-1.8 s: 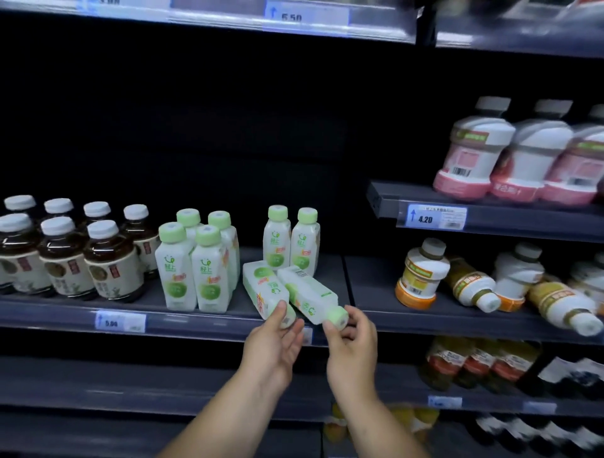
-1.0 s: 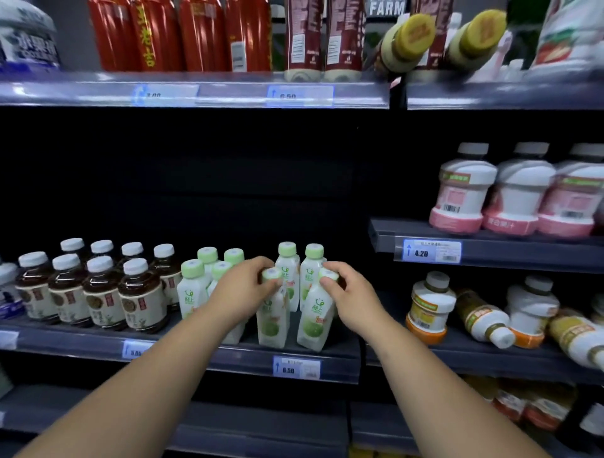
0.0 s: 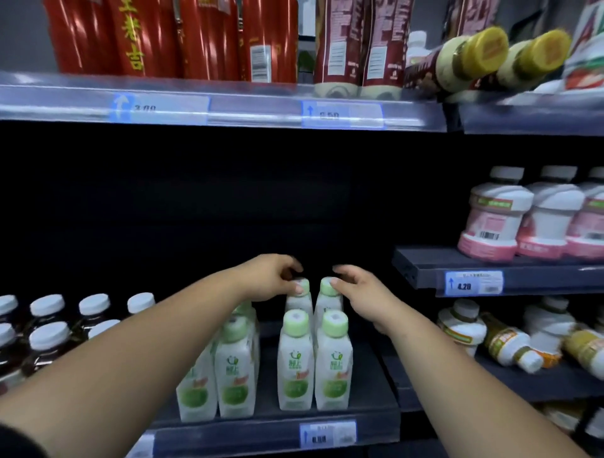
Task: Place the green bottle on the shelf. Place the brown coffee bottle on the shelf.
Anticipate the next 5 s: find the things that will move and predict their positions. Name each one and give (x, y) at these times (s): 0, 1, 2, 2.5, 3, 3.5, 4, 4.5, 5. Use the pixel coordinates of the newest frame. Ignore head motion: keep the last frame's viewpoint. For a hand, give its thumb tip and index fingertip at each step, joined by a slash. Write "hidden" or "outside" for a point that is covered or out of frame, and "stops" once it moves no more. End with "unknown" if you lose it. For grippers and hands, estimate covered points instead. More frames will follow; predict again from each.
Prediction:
white bottle with green cap: (295, 362) (295, 362) (272, 380) (254, 374) (206, 402) (206, 402) (206, 402) hidden hidden
white bottle with green cap: (333, 362) (333, 362) (310, 373) (288, 374) (268, 398) (268, 398) (268, 398) hidden hidden
white bottle with green cap: (299, 302) (272, 342) (278, 319) (271, 307) (268, 306) (268, 306) (268, 306) (268, 306) hidden
white bottle with green cap: (328, 301) (312, 321) (313, 311) (301, 315) (300, 310) (300, 310) (300, 310) (300, 310) hidden
left hand: (304, 289)/(303, 269) (300, 305)/(303, 293) (282, 343)/(281, 276) (275, 359)/(279, 289) (259, 313)/(268, 248) (155, 274)/(158, 191) (35, 145)/(44, 46) (304, 87)/outside (514, 81)/outside
right hand: (329, 277)/(330, 266) (337, 308)/(333, 306) (319, 300)/(327, 287) (289, 325)/(313, 288) (289, 314)/(311, 247) (280, 316)/(291, 238) (244, 191)/(259, 116) (511, 71)/outside (522, 92)/(559, 33)

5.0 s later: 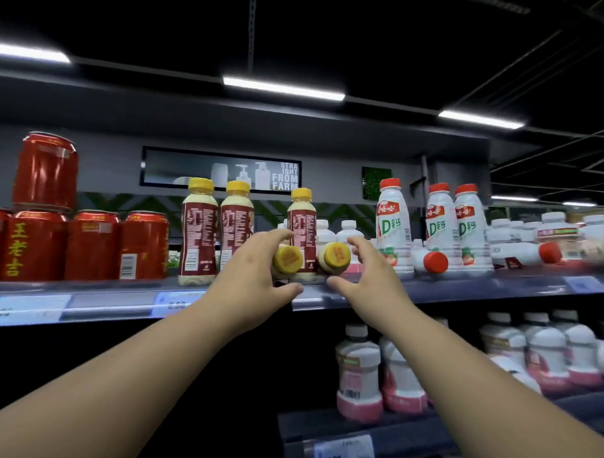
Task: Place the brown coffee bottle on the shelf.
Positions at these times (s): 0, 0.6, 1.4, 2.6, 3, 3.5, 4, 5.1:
brown Costa coffee bottle: (285, 260) (282, 257) (283, 255) (273, 245) (273, 245) (273, 246) (276, 260) (274, 262)
brown Costa coffee bottle: (335, 257) (343, 233) (342, 236) (345, 234) (345, 234) (345, 234) (344, 236) (335, 235)
left hand: (302, 282)/(294, 229) (296, 273)/(293, 223) (305, 264)/(291, 221) (292, 251)/(278, 234) (293, 251)/(277, 234) (294, 249)/(277, 233) (276, 271)/(279, 235) (316, 256)/(287, 205)
right hand: (328, 279)/(343, 241) (340, 205)/(347, 210) (333, 244)/(345, 234) (286, 252)/(325, 216) (286, 259)/(322, 219) (285, 261)/(315, 235) (333, 262)/(366, 223) (325, 262)/(355, 229)

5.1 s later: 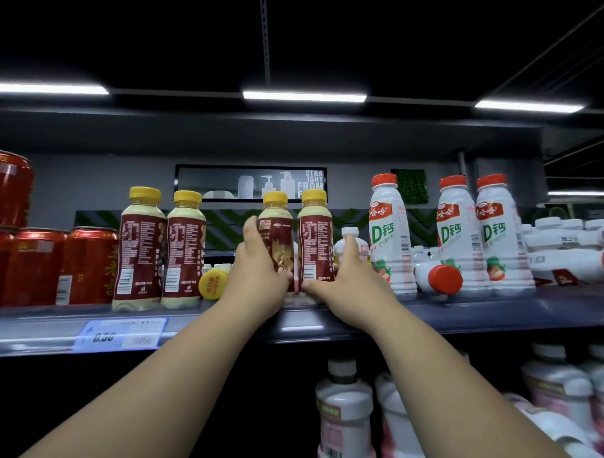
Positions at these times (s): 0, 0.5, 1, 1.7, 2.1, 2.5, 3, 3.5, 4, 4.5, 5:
brown Costa coffee bottle: (217, 283) (217, 283) (217, 283) (217, 283) (217, 283) (217, 283) (226, 281) (209, 256) (218, 248) (223, 247) (217, 246)
brown Costa coffee bottle: (315, 246) (315, 246) (319, 244) (327, 245) stops
brown Costa coffee bottle: (276, 244) (278, 243) (280, 244) (290, 244) (293, 244) stops
left hand: (290, 272)/(253, 211) (305, 276)/(271, 238) (304, 276)/(275, 246) (308, 279)/(277, 248) (309, 278)/(286, 248) (234, 275)/(226, 232) (155, 276)/(131, 234) (159, 279)/(131, 231) (160, 280)/(127, 229) (161, 285)/(130, 231) (239, 274)/(211, 220)
right hand: (297, 279)/(342, 237) (306, 273)/(345, 239) (306, 273)/(336, 245) (312, 274)/(340, 251) (314, 275)/(342, 248) (281, 284)/(310, 256) (205, 279)/(244, 256) (214, 218)/(241, 182) (190, 259)/(242, 217) (194, 277)/(243, 256) (288, 274)/(319, 232)

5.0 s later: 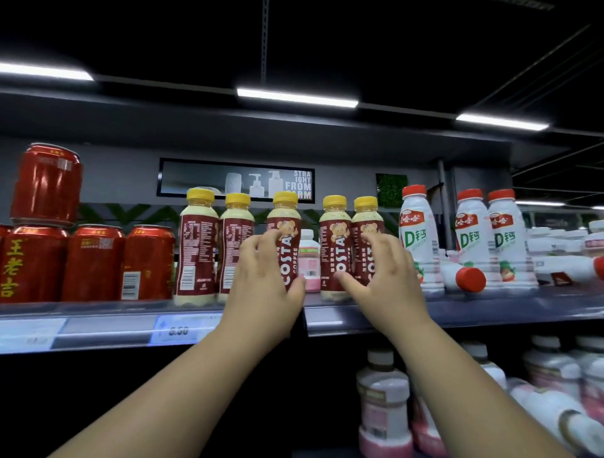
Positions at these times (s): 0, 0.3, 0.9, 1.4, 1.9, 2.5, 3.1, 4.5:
brown Costa coffee bottle: (284, 247) (292, 248) (307, 280) (304, 254) (299, 225) (310, 242) (308, 246) (297, 248)
left hand: (304, 273)/(278, 223) (305, 271)/(279, 223) (323, 274)/(303, 273) (305, 257)/(289, 262) (306, 239)/(291, 227) (322, 255)/(300, 243) (335, 275)/(298, 259) (204, 279)/(183, 229)
right hand: (339, 273)/(365, 236) (364, 275)/(374, 227) (368, 275)/(381, 227) (366, 276)/(380, 228) (364, 273)/(382, 228) (369, 273)/(392, 228) (369, 272)/(394, 228) (214, 270)/(263, 228)

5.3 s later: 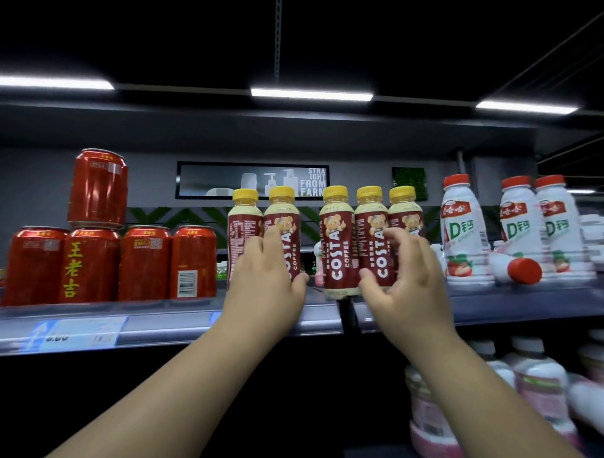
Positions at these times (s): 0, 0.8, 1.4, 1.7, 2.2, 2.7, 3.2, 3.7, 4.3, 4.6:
brown Costa coffee bottle: (244, 241) (244, 241) (244, 241) (244, 241) (243, 244) (237, 245) (238, 242) (245, 243) (252, 243) (259, 244)
brown Costa coffee bottle: (282, 240) (299, 244) (306, 242) (306, 242) (306, 242) (306, 242) (302, 241) (300, 241) (291, 240) (304, 243)
left hand: (307, 268)/(277, 219) (316, 266)/(277, 230) (288, 260)/(266, 228) (248, 267)/(207, 224) (207, 268)/(190, 222) (206, 275)/(191, 228) (245, 272)/(229, 223) (253, 272)/(231, 225) (266, 272)/(236, 224) (267, 273)/(249, 224)
right hand: (366, 271)/(384, 232) (405, 264)/(423, 216) (385, 269)/(405, 224) (264, 276)/(270, 228) (224, 264)/(276, 220) (219, 270)/(271, 223) (268, 265)/(295, 230) (277, 260)/(318, 210) (276, 263)/(318, 216) (307, 262)/(322, 237)

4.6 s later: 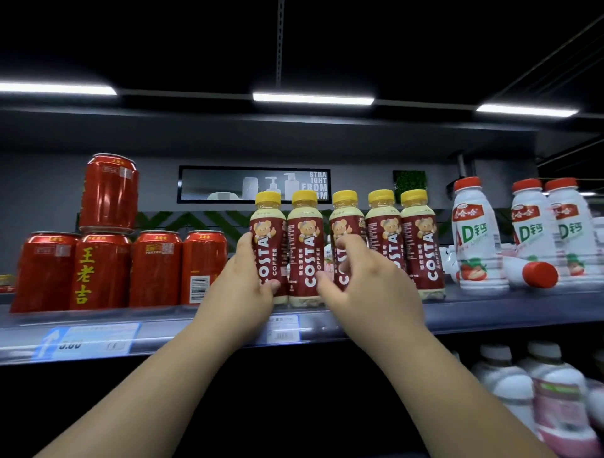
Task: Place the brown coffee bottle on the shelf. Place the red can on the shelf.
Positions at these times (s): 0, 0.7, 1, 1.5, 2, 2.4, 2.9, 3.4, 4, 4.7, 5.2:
brown Costa coffee bottle: (268, 248) (279, 248) stops
red can with yellow lettering: (156, 268) (156, 268) (156, 268) (156, 268) (156, 268) (156, 268) (148, 268) (133, 271) (147, 269) (159, 269) (156, 268)
left hand: (278, 278)/(259, 229) (313, 286)/(276, 223) (307, 309)/(285, 246) (152, 284)/(139, 225) (150, 290)/(142, 230) (147, 292)/(140, 230) (148, 291)/(140, 231) (82, 288)/(51, 226) (71, 291)/(48, 232) (167, 294)/(145, 243) (143, 294)/(132, 242)
right hand: (321, 267)/(335, 241) (385, 276)/(418, 226) (314, 316)/(321, 247) (173, 268)/(216, 211) (163, 284)/(229, 218) (170, 280)/(231, 222) (184, 276)/(226, 227) (156, 274)/(186, 234) (131, 266)/(164, 234) (194, 284)/(224, 230) (190, 280)/(225, 235)

